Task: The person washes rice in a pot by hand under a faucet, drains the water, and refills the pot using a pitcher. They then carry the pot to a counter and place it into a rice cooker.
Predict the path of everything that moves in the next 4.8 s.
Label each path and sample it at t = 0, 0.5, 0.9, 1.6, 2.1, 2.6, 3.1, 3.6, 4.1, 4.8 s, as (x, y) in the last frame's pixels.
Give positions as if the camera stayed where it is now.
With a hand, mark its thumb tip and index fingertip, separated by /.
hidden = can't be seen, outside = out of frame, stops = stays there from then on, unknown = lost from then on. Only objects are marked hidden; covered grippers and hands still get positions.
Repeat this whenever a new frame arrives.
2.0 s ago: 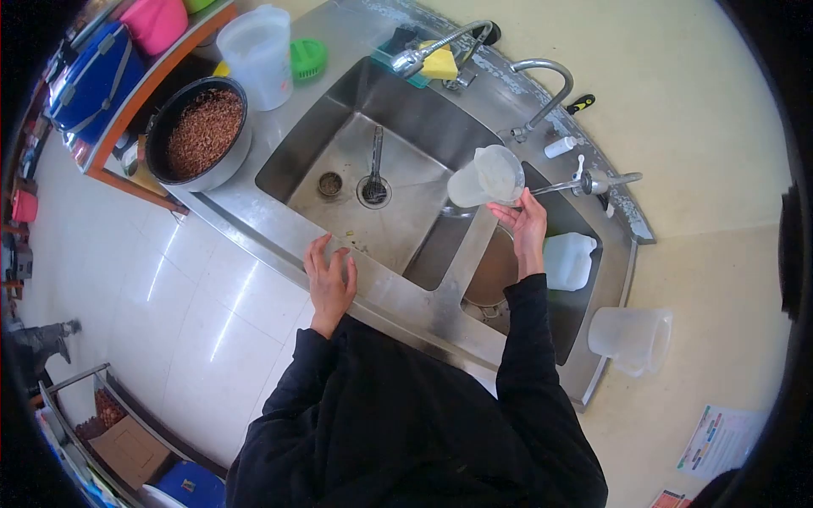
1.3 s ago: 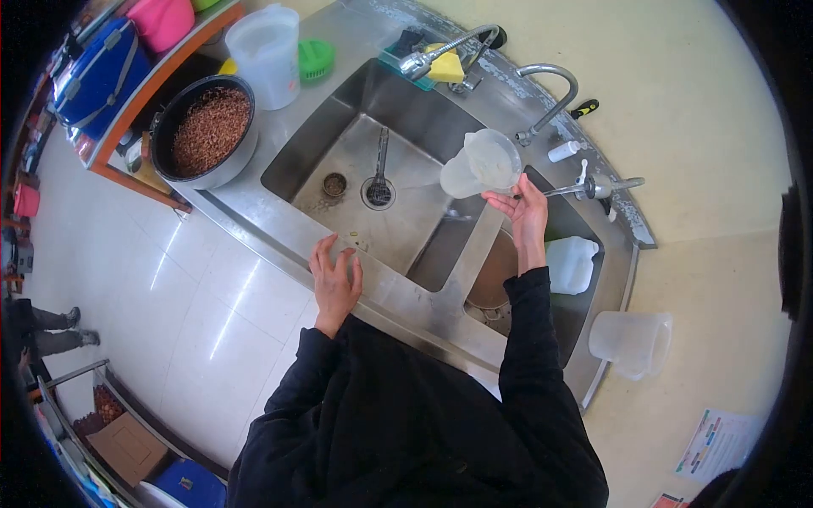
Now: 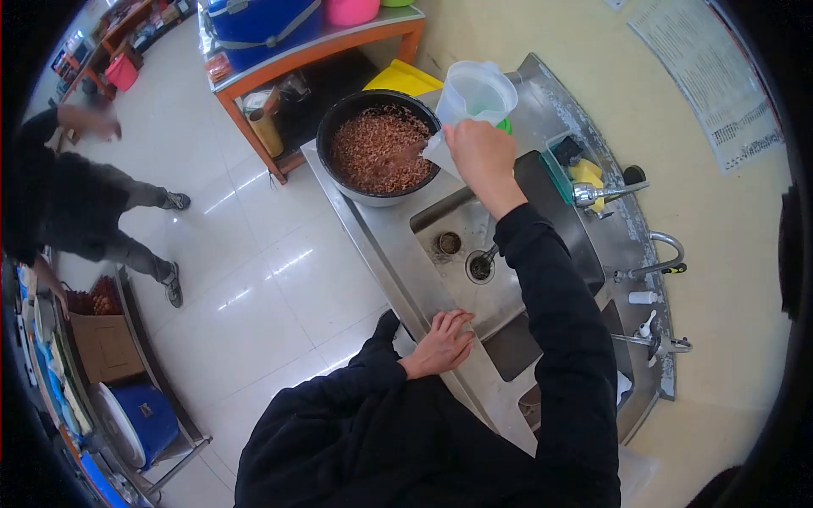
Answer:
small translucent measuring cup: (441, 150) (444, 141) (463, 193) (632, 348) (638, 295) (612, 291) (616, 285) (617, 288) (615, 292) (613, 294)
chrome swivel faucet with white handle: (673, 344) (673, 344) (673, 344) (682, 349) (680, 320) stops
right hand: (443, 130)/(464, 143) (374, 151)/(375, 154) (491, 175)/(495, 195) (668, 343)/(650, 359) (663, 307)/(644, 310) (623, 302)/(615, 307) (628, 299)/(622, 305) (629, 304)/(623, 309) (627, 305)/(621, 314) (623, 309)/(618, 314)

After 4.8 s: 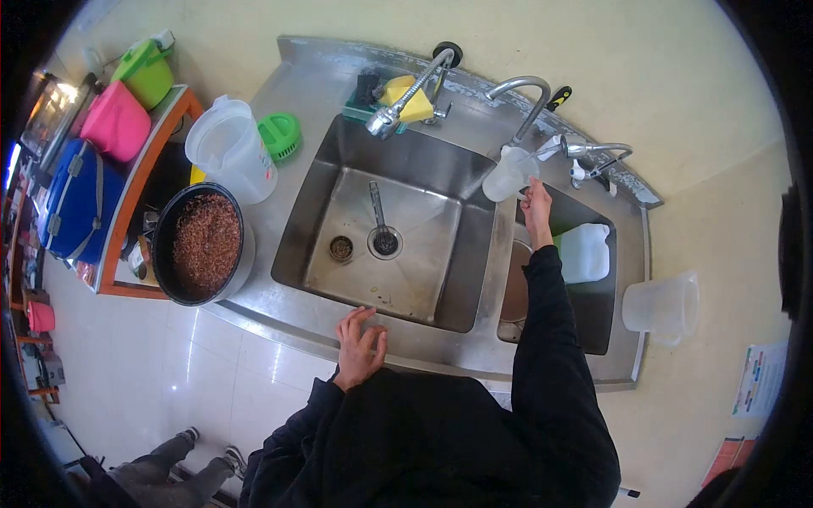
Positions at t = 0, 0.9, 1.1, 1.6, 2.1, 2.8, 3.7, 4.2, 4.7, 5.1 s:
small translucent measuring cup: (511, 173) (508, 172) (509, 173) (519, 177) (516, 177) (489, 171) (455, 177) (448, 163) (382, 166) (455, 174)
right hand: (532, 178)/(531, 187) (529, 176)/(526, 182) (533, 177)/(529, 184) (542, 182)/(539, 190) (540, 181)/(538, 189) (516, 172)/(515, 181) (484, 164)/(487, 177) (483, 151)/(485, 164) (423, 147)/(431, 161) (488, 166)/(489, 177)

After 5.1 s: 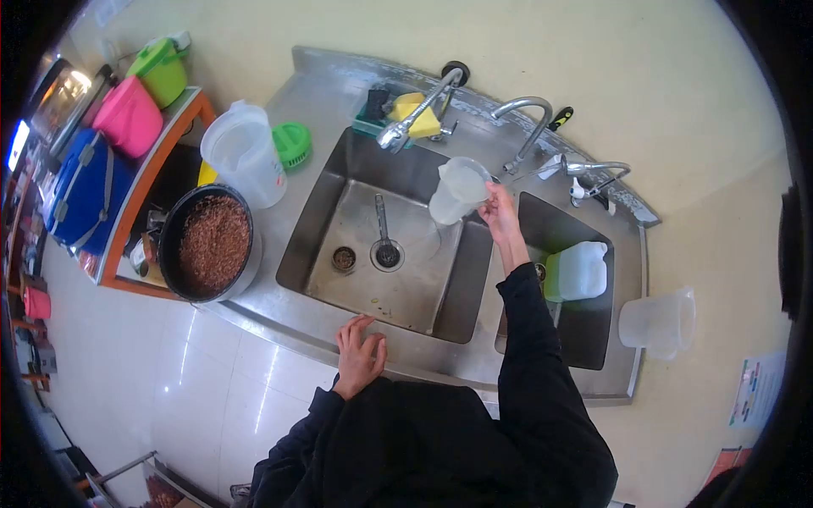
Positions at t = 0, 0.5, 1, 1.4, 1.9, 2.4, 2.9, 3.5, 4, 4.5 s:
small translucent measuring cup: (459, 189) (503, 190) (474, 185) (452, 177) (270, 207) (223, 198) (299, 186) (513, 188) stops
right hand: (490, 182)/(491, 193) (527, 191)/(527, 199) (502, 182)/(504, 192) (481, 169)/(483, 179) (280, 178)/(297, 185) (200, 241)/(204, 234) (296, 213)/(313, 215) (537, 190)/(534, 199) stops

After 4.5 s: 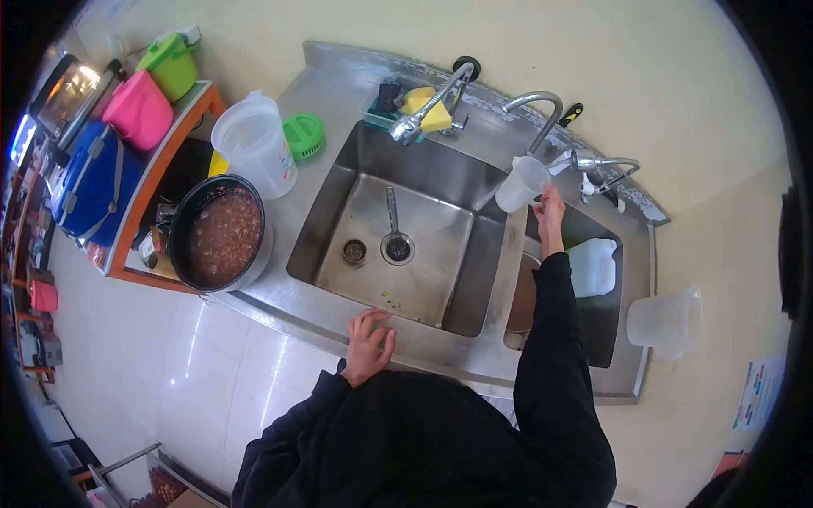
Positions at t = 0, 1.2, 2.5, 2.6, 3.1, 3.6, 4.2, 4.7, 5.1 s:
small translucent measuring cup: (522, 183) (523, 181) (518, 181) (513, 179) (487, 180) (486, 202) (502, 185) (509, 177) (364, 167)
right hand: (546, 185)/(544, 191) (549, 183)/(546, 189) (544, 182)/(539, 185) (540, 181)/(535, 183) (510, 171)/(509, 180) (494, 184)/(502, 196) (528, 178)/(528, 186) (542, 174)/(539, 179) (413, 142)/(413, 149)

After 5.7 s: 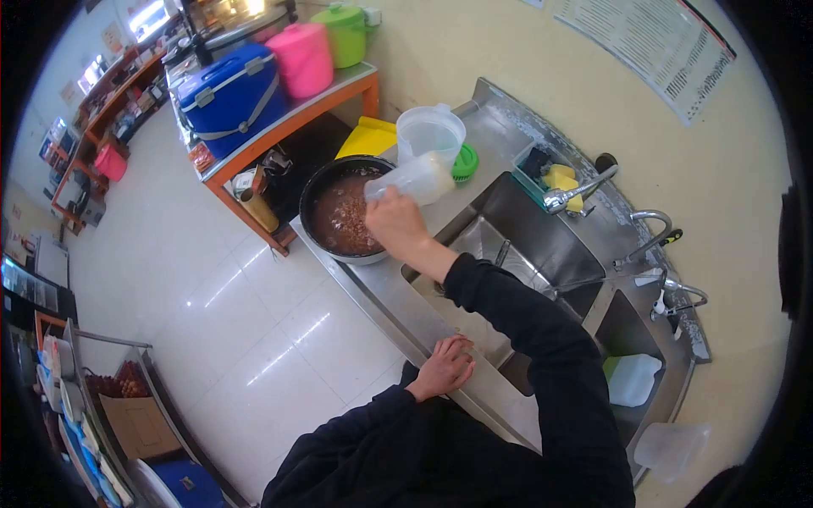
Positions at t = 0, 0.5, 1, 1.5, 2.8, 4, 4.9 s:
small translucent measuring cup: (413, 182) (478, 202) (653, 307) (658, 258) (632, 249) stops
left hand: (472, 365)/(469, 361) (467, 364)/(465, 361) (467, 361)/(465, 359) (471, 359)/(466, 349) (323, 291)/(315, 276) (308, 198)/(311, 188) (319, 208)/(315, 193)
right hand: (378, 218)/(382, 213) (449, 242)/(461, 243) (652, 315)/(643, 318) (647, 267)/(651, 271) (428, 240)/(422, 235) (325, 218)/(329, 238) (363, 201)/(363, 182)

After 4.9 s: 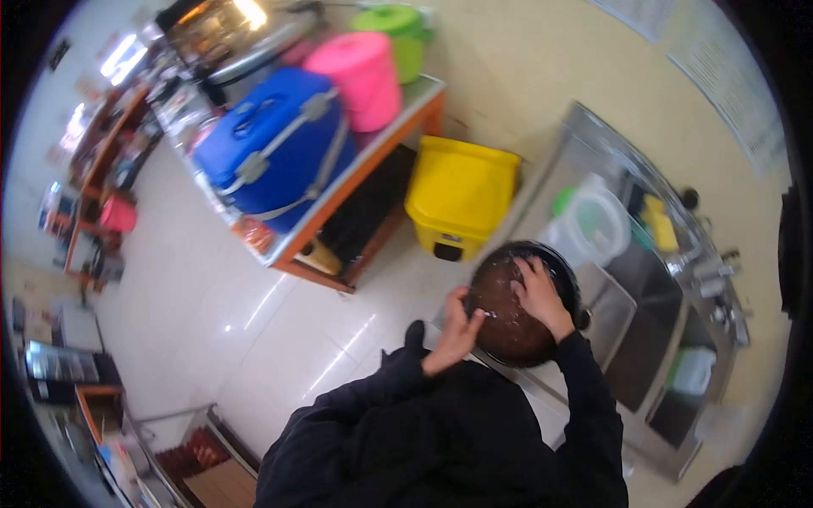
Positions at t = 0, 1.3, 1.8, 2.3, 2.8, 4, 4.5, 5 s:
left hand: (479, 312)/(464, 290) (480, 307)/(467, 286) (479, 305)/(468, 286) (473, 299)/(467, 284) stops
right hand: (517, 289)/(514, 266) (504, 344)/(490, 333) (541, 305)/(531, 290) (672, 325)/(666, 320) (691, 333)/(686, 328) (514, 281)/(514, 279) (545, 283)/(539, 282) (571, 288)/(561, 287)

